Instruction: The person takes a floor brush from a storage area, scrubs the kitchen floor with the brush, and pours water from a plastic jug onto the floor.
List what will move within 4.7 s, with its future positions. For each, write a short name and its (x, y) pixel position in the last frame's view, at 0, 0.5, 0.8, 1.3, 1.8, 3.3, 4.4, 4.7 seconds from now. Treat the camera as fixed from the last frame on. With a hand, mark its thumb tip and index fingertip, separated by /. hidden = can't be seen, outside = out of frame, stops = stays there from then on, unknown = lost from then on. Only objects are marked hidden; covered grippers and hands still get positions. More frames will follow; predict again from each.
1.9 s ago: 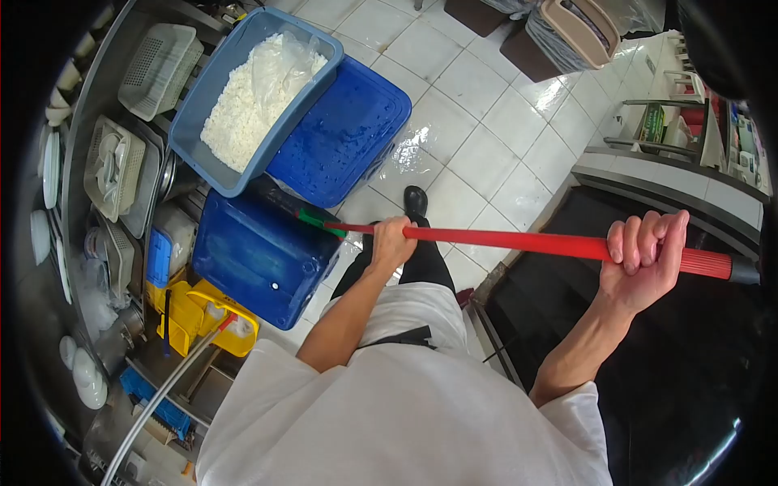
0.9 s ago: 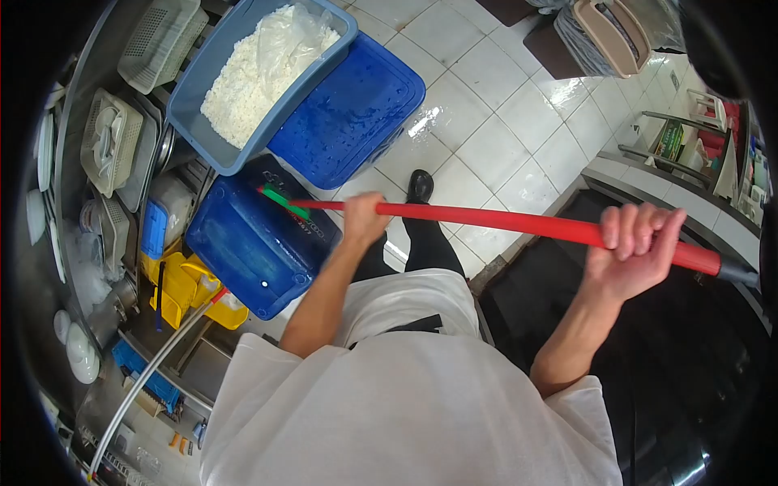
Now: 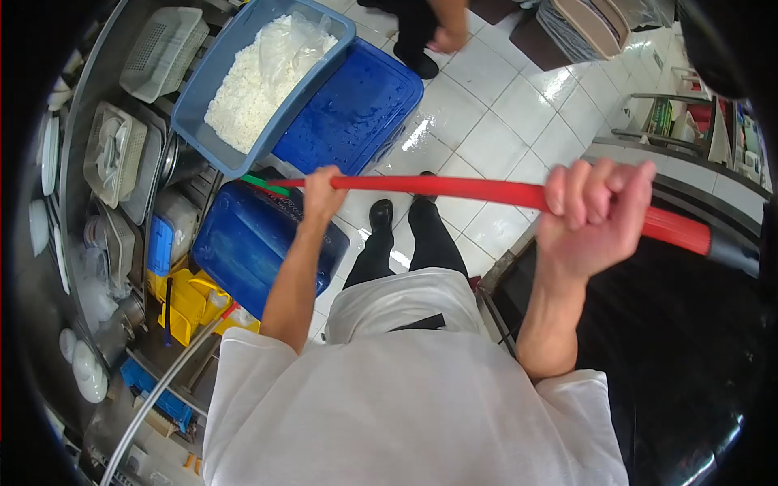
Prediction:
red-handled floor brush with green head: (413, 185) (421, 200) (418, 208) (389, 222) (371, 205) (453, 209) (452, 220) (480, 239)
left hand: (351, 184)/(348, 185) (355, 196)/(350, 197) (353, 198)/(350, 200) (333, 201)/(332, 202) (343, 213)/(341, 211) (394, 206)/(389, 207) (404, 216)/(399, 217) (423, 236)/(415, 237)
right hand: (656, 165)/(623, 192) (666, 197)/(630, 216) (677, 223)/(641, 236) (567, 220)/(526, 252) (409, 167)/(406, 201) (744, 163)/(722, 183) (730, 161)/(709, 186) (740, 187)/(726, 218)

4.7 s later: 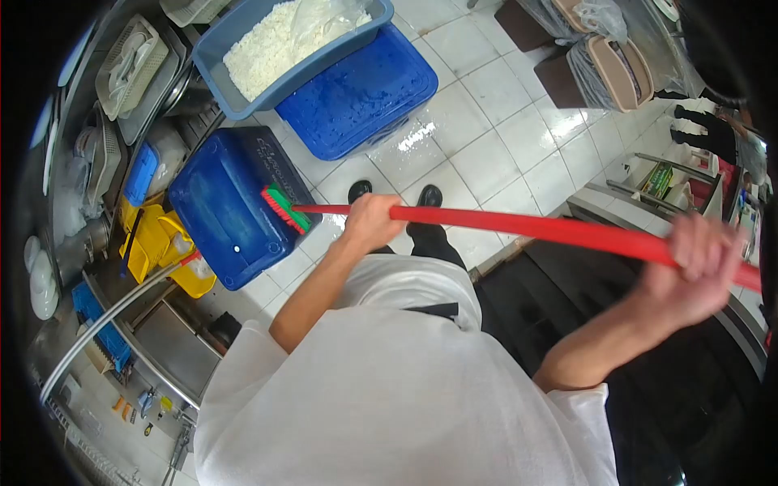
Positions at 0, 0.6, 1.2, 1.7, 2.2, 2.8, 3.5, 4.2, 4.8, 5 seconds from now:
red-handled floor brush with green head: (456, 217) (466, 234) (423, 235) (456, 226) (399, 201) (255, 162) (262, 129) (78, 241) (82, 265) (52, 259)
left hand: (398, 215)/(390, 214) (404, 225)/(395, 225) (400, 234)/(394, 229) (404, 221)/(398, 215) (361, 206)/(360, 204) (279, 161)/(277, 160) (281, 138)/(277, 138) (285, 245)/(264, 249) (267, 265)/(259, 265) (207, 235)/(202, 233)
right hand: (725, 214)/(706, 239) (717, 261)/(705, 270) (745, 241)/(725, 256) (735, 223)/(715, 238) (593, 141)/(557, 182) (169, 180)/(178, 187) (184, 109)/(202, 116) unknown

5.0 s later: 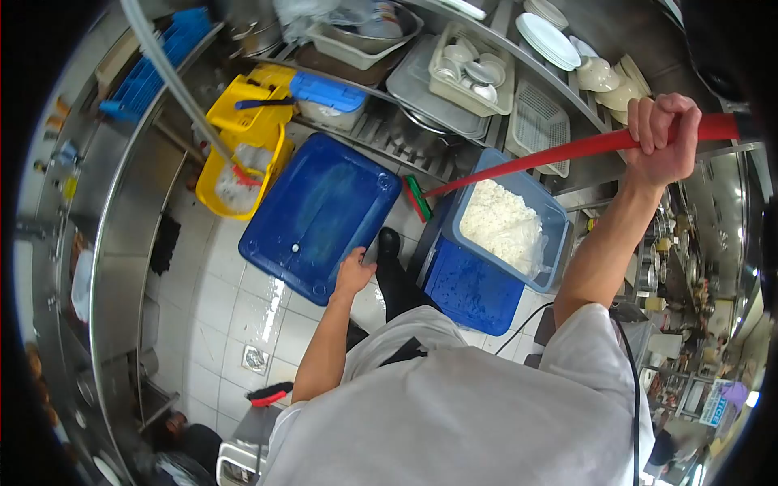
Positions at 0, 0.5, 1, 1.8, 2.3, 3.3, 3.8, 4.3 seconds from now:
red-handled floor brush with green head: (517, 164) (500, 68) (490, 49) (505, 65) (504, 71) (475, 90) (434, 114) (111, 447)
left hand: (374, 267)/(363, 250) (453, 101)/(445, 101) (455, 86)/(450, 92) (477, 101)/(475, 104) (471, 107)/(467, 111) (437, 130)/(434, 129) (360, 276)/(351, 255) (202, 420)/(171, 422)
right hand: (696, 116)/(672, 103) (673, 67)/(660, 55) (669, 33)/(661, 43) (680, 41)/(672, 51) (657, 51)/(649, 55) (578, 27)/(573, 35) unknown

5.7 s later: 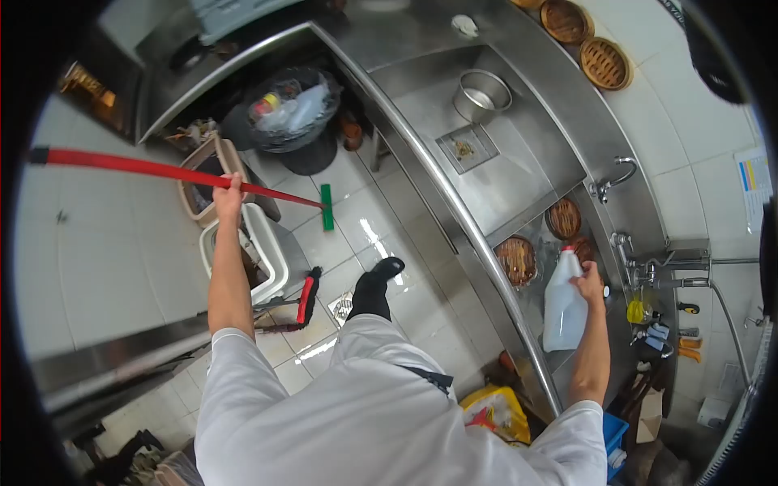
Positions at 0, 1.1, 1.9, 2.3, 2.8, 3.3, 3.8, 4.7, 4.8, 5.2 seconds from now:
red-handled floor brush with green head: (213, 180) (268, 166) hidden hidden hidden hidden hidden hidden hidden hidden
cut translucent plastic jug with red cap: (565, 304) (583, 295) (577, 281) (583, 287) (574, 410) (389, 454) (403, 459) outside outside (424, 485)
left hand: (236, 170)/(235, 174) (224, 156)/(223, 160) (536, 270)/(530, 255) (514, 285)/(532, 256) (610, 322)/(603, 318) (496, 406)/(495, 406) (461, 345)/(462, 342) (500, 386)/(499, 383) (500, 386)/(500, 383) (505, 393)/(503, 392)
right hand: (574, 280)/(586, 263) (603, 301)/(596, 301) (561, 293)/(592, 295) (593, 302)/(600, 317) (567, 439)/(558, 448) (386, 461)/(369, 470) (401, 470)/(383, 475) outside outside outside

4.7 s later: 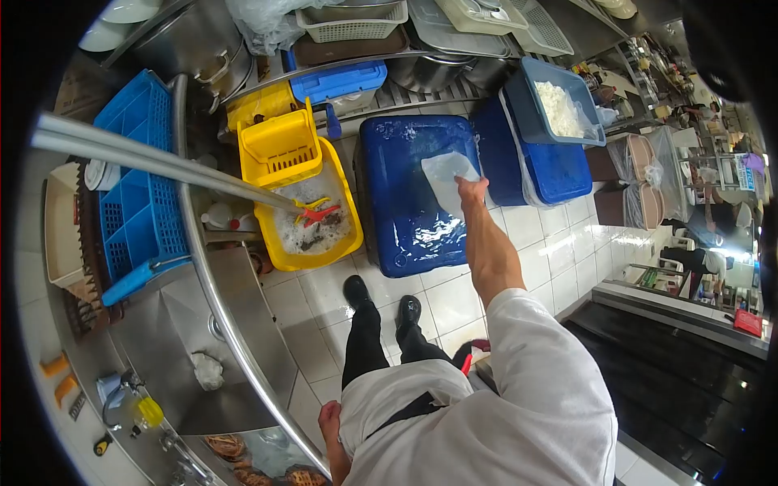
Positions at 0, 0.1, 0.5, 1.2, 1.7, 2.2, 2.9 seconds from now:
cut translucent plastic jug with red cap: (451, 180) (450, 176) (442, 199) (487, 243) (488, 233) outside (330, 484)
left hand: (337, 402)/(334, 399) (335, 401)/(332, 398) (327, 387)/(327, 383) (427, 425)/(423, 420) (431, 435)/(429, 429) (379, 431)/(374, 426) (371, 379)/(361, 375)
right hand: (453, 179)/(480, 180) (453, 175)/(480, 174) (457, 208)/(476, 198) (493, 270)/(495, 246) (490, 270)/(481, 254) outside (488, 288)/(489, 292)

